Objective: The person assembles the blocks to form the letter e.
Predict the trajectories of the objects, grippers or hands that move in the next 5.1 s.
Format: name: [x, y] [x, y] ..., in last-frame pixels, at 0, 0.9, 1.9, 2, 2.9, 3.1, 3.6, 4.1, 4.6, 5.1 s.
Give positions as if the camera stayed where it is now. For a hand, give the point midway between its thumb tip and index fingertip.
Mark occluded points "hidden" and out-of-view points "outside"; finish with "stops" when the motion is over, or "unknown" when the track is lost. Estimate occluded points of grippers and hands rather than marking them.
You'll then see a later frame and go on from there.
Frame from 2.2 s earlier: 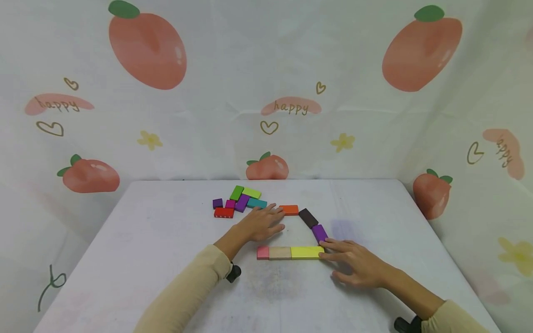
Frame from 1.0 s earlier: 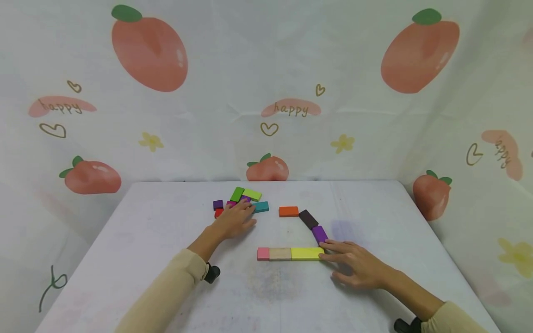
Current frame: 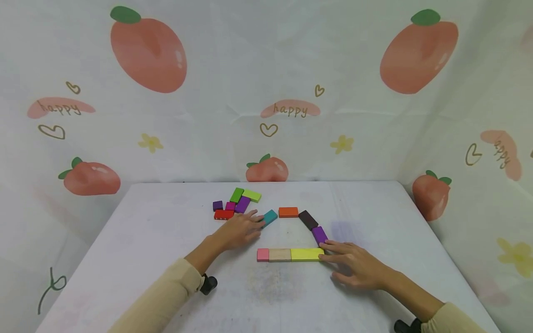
purple rectangular block: [242, 204] [242, 204] [243, 205] [243, 205] [245, 219] [245, 222] [249, 228] [254, 233] [256, 236] [257, 236]
left hand: [260, 230] [262, 231] [242, 213] [240, 213] [240, 228] [241, 230] [243, 236] [248, 241] [250, 243] [252, 244]

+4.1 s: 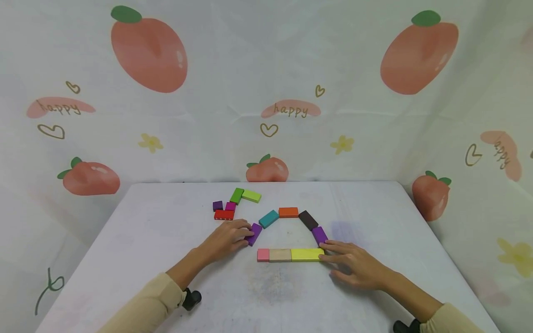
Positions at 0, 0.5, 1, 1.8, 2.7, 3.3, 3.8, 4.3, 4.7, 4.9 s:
left hand: [248, 241] [250, 244] [252, 244] [254, 244] [259, 257] [256, 248] [255, 247] [249, 227] [245, 207] [246, 202]

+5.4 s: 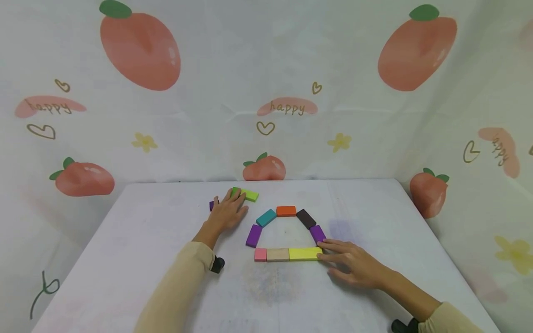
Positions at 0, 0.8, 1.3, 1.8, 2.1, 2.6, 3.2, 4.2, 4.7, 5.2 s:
lime green block: [250, 195] [250, 211] [245, 222] [243, 231] [242, 233] [238, 240] [239, 249] [243, 260] [246, 260] [248, 259]
left hand: [243, 201] [241, 220] [236, 232] [236, 242] [235, 244] [230, 248] [230, 258] [236, 271] [241, 271] [243, 270]

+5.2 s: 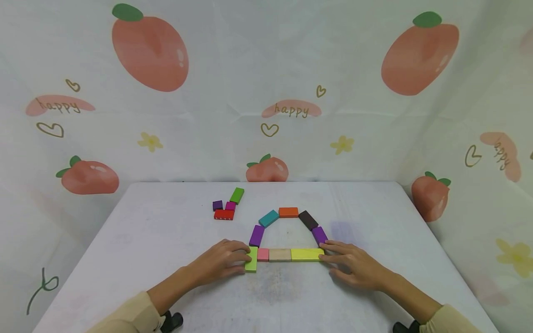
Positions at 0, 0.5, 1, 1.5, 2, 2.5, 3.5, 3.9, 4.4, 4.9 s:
left hand: [246, 270] [246, 268] [248, 253] [246, 251] [245, 252] [248, 265] stops

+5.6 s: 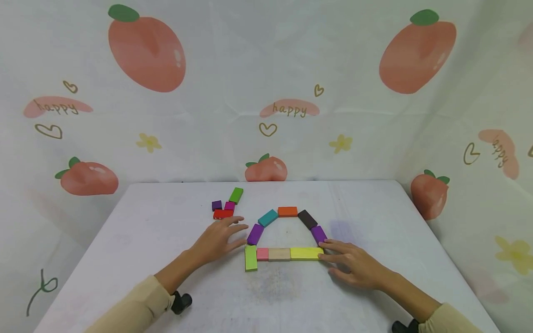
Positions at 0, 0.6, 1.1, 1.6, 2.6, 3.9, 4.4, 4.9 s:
red block: [223, 214] [224, 214] [225, 214] [223, 217] [226, 235] [260, 281] stops
left hand: [244, 237] [233, 205] [225, 213] [220, 217] [224, 232] [262, 276] [261, 281] [254, 287]

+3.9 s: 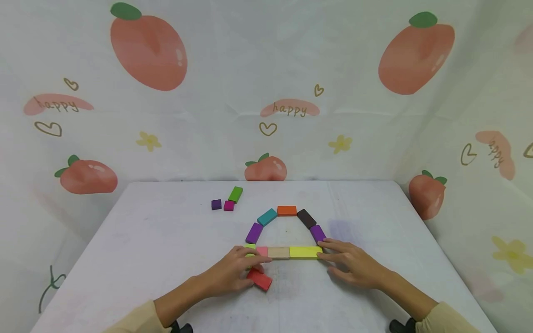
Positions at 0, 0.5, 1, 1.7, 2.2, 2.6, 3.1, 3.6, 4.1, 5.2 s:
left hand: [262, 275] [260, 279] [254, 285] [252, 284] [252, 284] [252, 285] [248, 260] [231, 204] [228, 194] [227, 191]

